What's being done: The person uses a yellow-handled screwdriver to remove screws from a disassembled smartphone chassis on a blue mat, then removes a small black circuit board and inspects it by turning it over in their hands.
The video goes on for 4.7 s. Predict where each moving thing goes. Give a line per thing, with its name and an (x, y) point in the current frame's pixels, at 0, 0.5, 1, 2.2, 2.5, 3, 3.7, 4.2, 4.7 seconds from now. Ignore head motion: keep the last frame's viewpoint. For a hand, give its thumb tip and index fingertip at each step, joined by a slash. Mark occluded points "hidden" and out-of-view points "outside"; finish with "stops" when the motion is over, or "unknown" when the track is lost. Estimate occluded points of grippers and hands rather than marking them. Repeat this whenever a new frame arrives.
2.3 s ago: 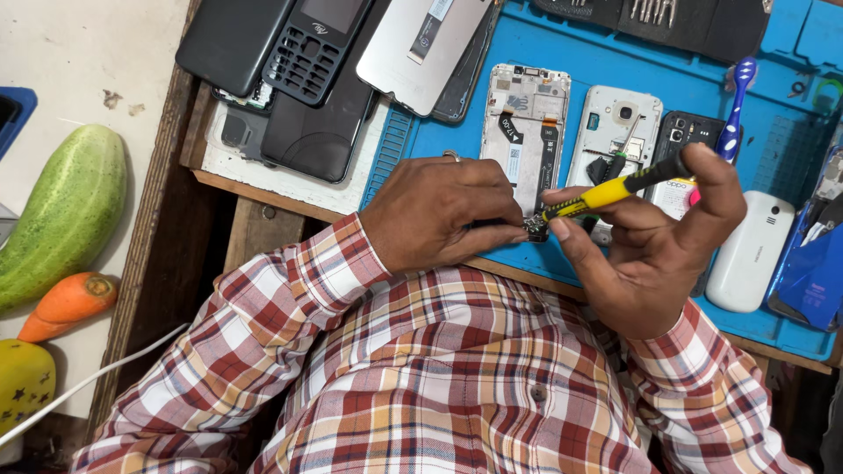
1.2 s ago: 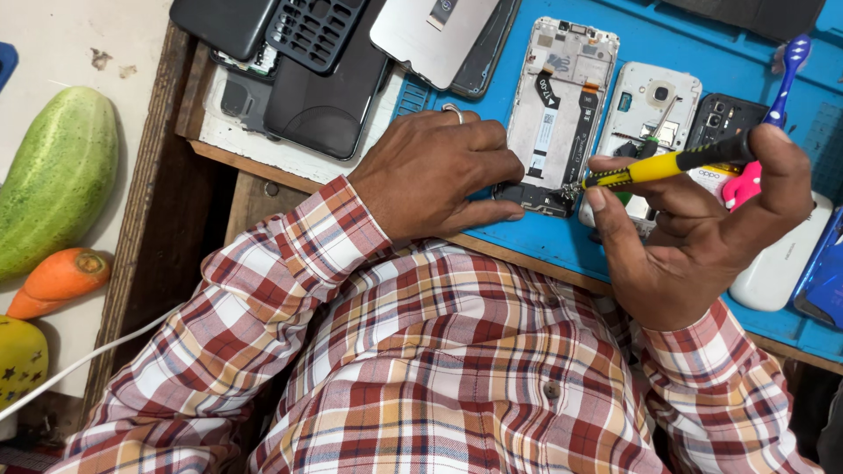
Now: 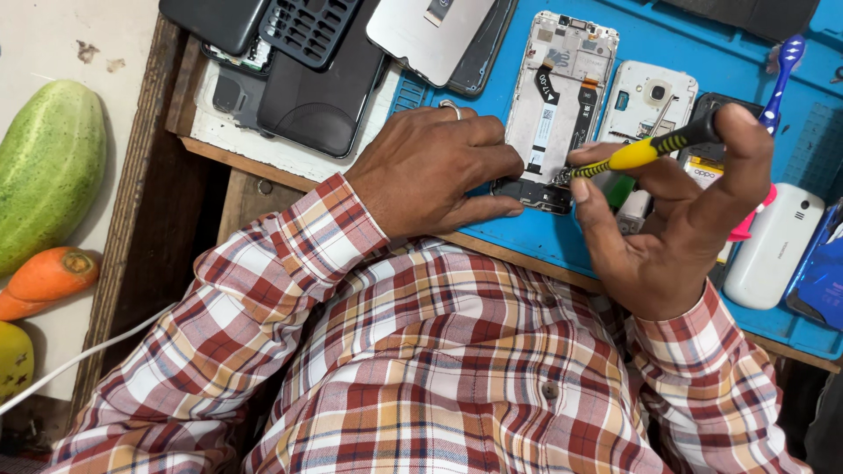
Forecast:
yellow and black screwdriver: (637, 154) (632, 152) (636, 148) (633, 158) (632, 158) (638, 153) (637, 157) (641, 157) (666, 156)
right hand: (578, 182)/(714, 120) (575, 179)/(716, 115) (581, 180)/(720, 112) (574, 186)/(715, 126) (575, 182)/(714, 127) (576, 182)/(714, 126) (578, 184)/(717, 135) (581, 182)/(724, 131) (595, 184)/(753, 141)

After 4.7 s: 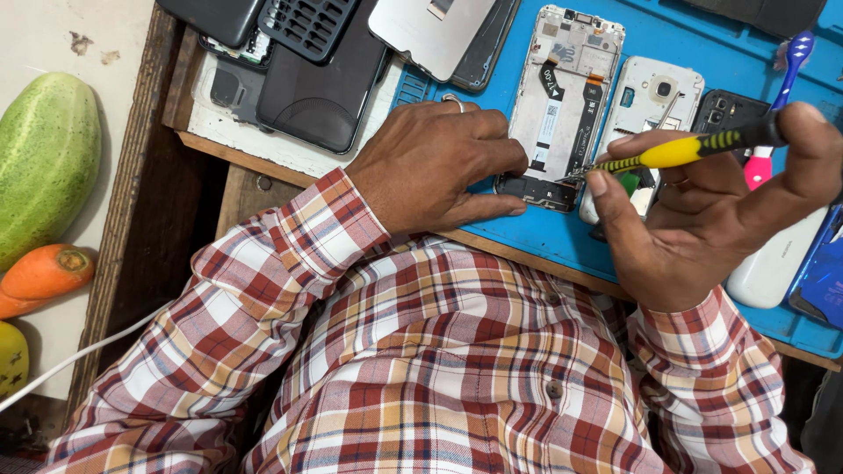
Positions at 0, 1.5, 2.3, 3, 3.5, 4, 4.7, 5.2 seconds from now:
yellow and black screwdriver: (674, 153) (672, 156) (682, 161) (667, 173) (657, 179) (642, 189) (628, 180) (633, 173)
left hand: (520, 215)/(508, 170) (532, 211)/(532, 183) (521, 218)/(507, 169) (523, 211)/(514, 165) (522, 212)/(513, 165) (521, 210)/(512, 166) (502, 216)/(512, 161) (505, 214)/(515, 160)
right hand: (600, 181)/(767, 138) (621, 183)/(763, 142) (630, 180)/(792, 140) (615, 193)/(757, 159) (609, 194)/(745, 161) (598, 199)/(729, 174) (573, 203)/(711, 148) (574, 200)/(715, 126)

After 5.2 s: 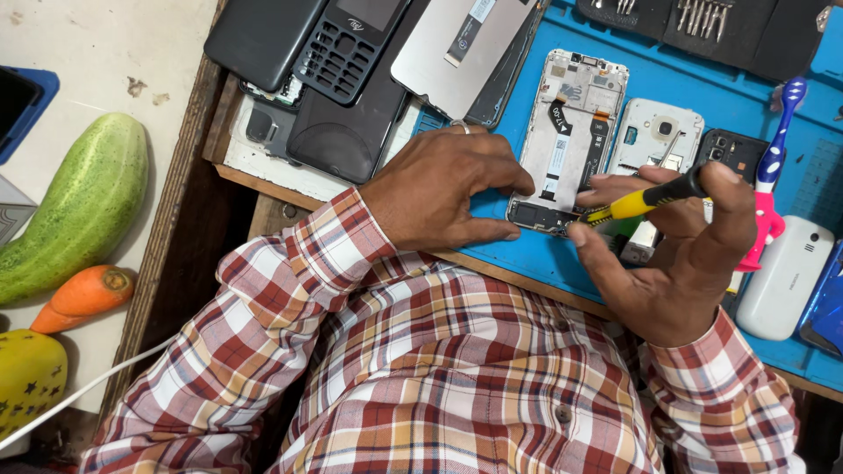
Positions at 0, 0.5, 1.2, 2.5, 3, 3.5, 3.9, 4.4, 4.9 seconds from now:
yellow and black screwdriver: (632, 204) (635, 201) (630, 203) (661, 196) (640, 199) (647, 197) stops
right hand: (580, 228)/(701, 164) (579, 222)/(704, 168) (579, 223)/(700, 181) (607, 221)/(749, 177) (591, 224)/(719, 178) (594, 219)/(731, 178) (592, 223)/(726, 170) stops

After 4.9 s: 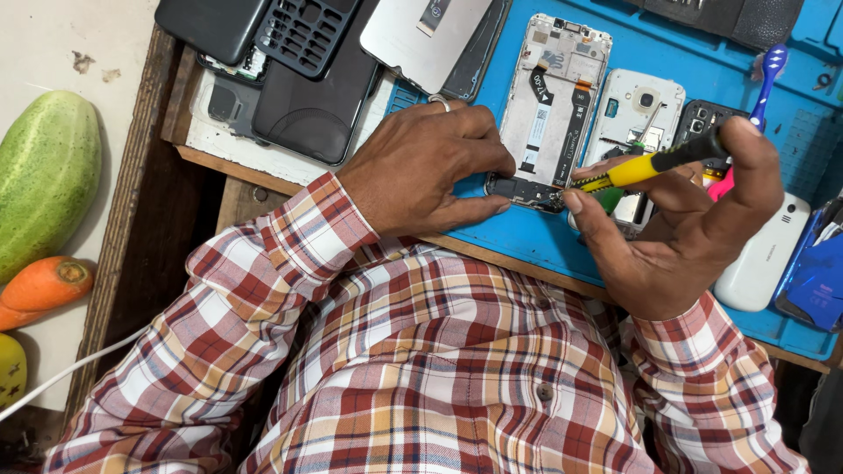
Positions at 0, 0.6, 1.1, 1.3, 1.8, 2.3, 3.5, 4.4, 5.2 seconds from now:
yellow and black screwdriver: (636, 170) (679, 167) (633, 194) (658, 195) outside (687, 169) (652, 181) (651, 175) (665, 168)
silver smartphone chassis with black ribbon cables: (549, 113) (558, 113) (570, 110) (574, 114) (575, 113) (567, 107) stops
left hand: (505, 210)/(497, 174) (540, 239)/(539, 199) (544, 236)/(520, 209) (547, 246)/(512, 216) (505, 205)/(519, 158) (504, 196)/(501, 156) (499, 199)/(494, 161) stops
right hand: (584, 199)/(728, 136) (607, 203)/(638, 183) (586, 216)/(649, 186) (604, 217)/(690, 191) (776, 168)/(778, 162) (631, 198)/(666, 172) (607, 207)/(743, 152) (599, 197)/(741, 135) (604, 192)/(753, 119)

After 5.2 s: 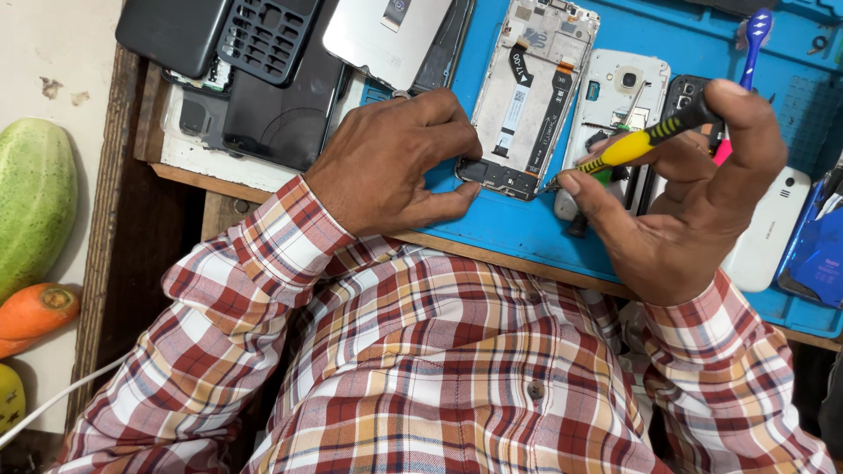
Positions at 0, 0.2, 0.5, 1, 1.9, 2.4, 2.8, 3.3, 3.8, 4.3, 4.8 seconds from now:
right hand: (575, 177)/(700, 92) (573, 183)/(696, 103) (569, 186)/(692, 102) (570, 181)/(697, 97) (569, 189)/(701, 111) (569, 186)/(698, 110) (574, 184)/(696, 107) (571, 184)/(701, 101) (569, 183)/(698, 93) (566, 185)/(700, 91) (577, 181)/(711, 114)

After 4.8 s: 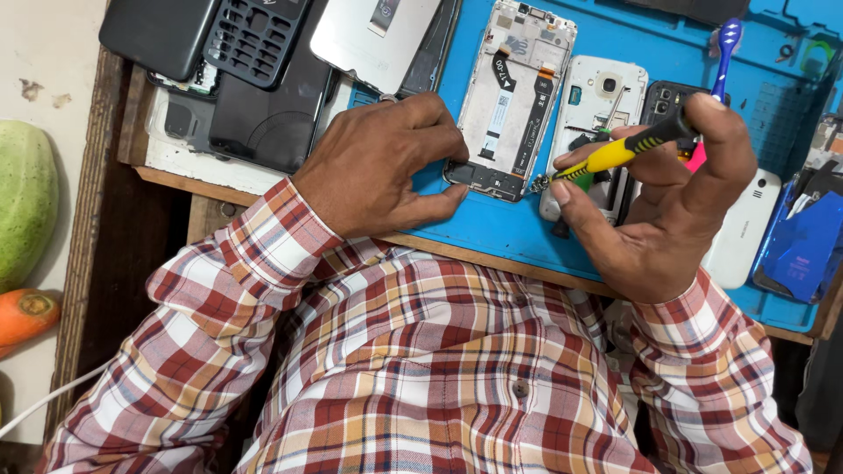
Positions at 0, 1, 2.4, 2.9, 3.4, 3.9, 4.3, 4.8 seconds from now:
yellow and black screwdriver: (613, 154) (622, 167) (588, 169) (701, 134) (693, 136) (704, 136) (705, 135) (651, 158)
silver smartphone chassis with black ribbon cables: (511, 101) (515, 98) (498, 112) (504, 107) (501, 101) (517, 127) (506, 127) (501, 116)
left hand: (462, 194)/(452, 157) (509, 239)/(478, 215) (462, 217)/(472, 171) (483, 213)/(478, 170) (480, 206)/(472, 171) (458, 219)/(466, 180) (481, 237)/(465, 195) (452, 219)/(466, 142)
right hand: (566, 183)/(694, 117) (567, 198)/(667, 118) (564, 199)/(669, 162) (627, 178)/(777, 144) (634, 179)/(792, 149) (648, 177)/(813, 151) (650, 173)/(820, 146) (599, 185)/(742, 148)

